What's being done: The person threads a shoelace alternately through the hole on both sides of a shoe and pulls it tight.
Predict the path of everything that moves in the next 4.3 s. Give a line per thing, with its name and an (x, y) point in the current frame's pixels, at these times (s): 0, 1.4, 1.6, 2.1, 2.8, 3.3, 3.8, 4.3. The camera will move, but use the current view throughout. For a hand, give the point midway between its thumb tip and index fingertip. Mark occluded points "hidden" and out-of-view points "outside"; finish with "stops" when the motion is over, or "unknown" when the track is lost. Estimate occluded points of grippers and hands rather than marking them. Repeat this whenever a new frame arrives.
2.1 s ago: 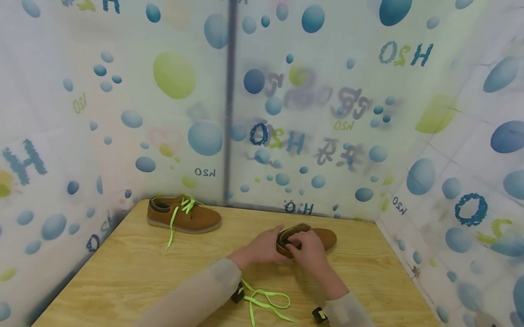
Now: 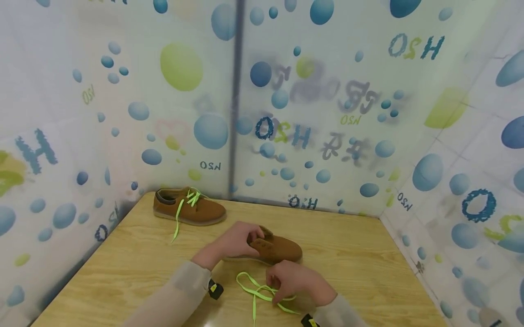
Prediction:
neon green shoelace: (259, 291) (255, 268) (258, 268) (269, 275) stops
left hand: (258, 247) (268, 251) (265, 245) (262, 239) (265, 244) (263, 241) (263, 246) (263, 246)
right hand: (268, 296) (273, 251) (276, 252) (289, 268) (264, 251) (275, 241) (274, 247) (271, 252)

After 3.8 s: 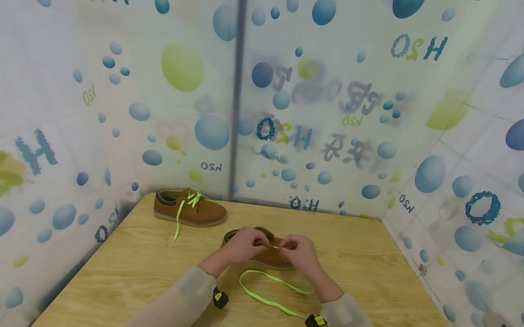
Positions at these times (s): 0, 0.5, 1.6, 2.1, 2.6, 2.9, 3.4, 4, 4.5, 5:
left hand: (264, 248) (264, 248) (264, 248) (264, 249) (265, 247) (259, 246) (264, 241) (256, 230) (257, 231) (254, 226)

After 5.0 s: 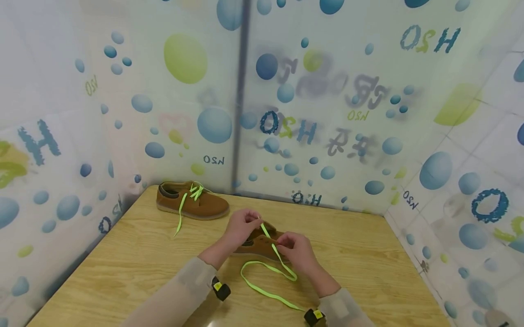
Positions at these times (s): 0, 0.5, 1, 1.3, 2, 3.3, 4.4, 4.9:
neon green shoelace: (270, 267) (269, 262) (271, 254) (272, 249) (270, 251) (272, 251) (269, 257) (269, 257)
left hand: (257, 221) (243, 201) (213, 179) (199, 172) (193, 171) (205, 174) (263, 234) (264, 234)
right hand: (272, 246) (272, 246) (272, 247) (272, 247) (270, 249) (270, 251) (270, 232) (270, 233)

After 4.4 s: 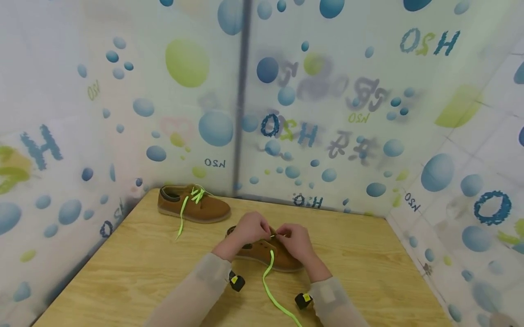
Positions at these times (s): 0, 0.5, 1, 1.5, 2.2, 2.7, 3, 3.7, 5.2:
left hand: (265, 237) (266, 237) (263, 237) (264, 237) (264, 224) stops
right hand: (271, 235) (271, 236) (271, 235) (272, 231) (275, 229) (282, 225) (282, 223) (290, 218) (351, 204)

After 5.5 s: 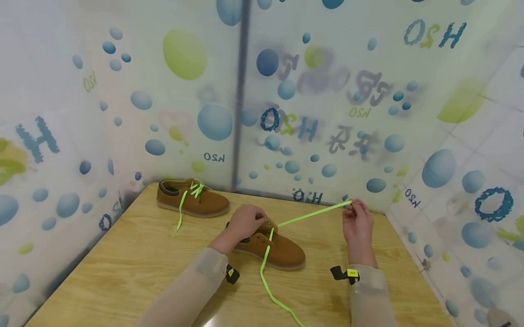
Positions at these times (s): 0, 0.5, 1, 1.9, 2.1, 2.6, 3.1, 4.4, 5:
neon green shoelace: (269, 247) (268, 247) (268, 248) (266, 250) (267, 250) (266, 252) (264, 257) stops
left hand: (263, 221) (263, 221) (263, 222) (260, 229) (258, 240) (256, 239) stops
right hand: (350, 200) (345, 197) (334, 199) (296, 213) (283, 223) (265, 244) (262, 245) stops

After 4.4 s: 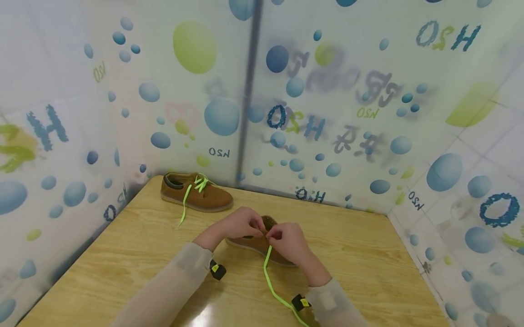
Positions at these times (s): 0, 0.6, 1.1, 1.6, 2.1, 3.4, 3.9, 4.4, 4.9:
left hand: (260, 235) (259, 232) (259, 234) (258, 232) (257, 228) (257, 225) (256, 219) (247, 208) (236, 196)
right hand: (263, 239) (264, 239) (262, 241) (271, 243) (276, 251) (273, 243) (268, 242) stops

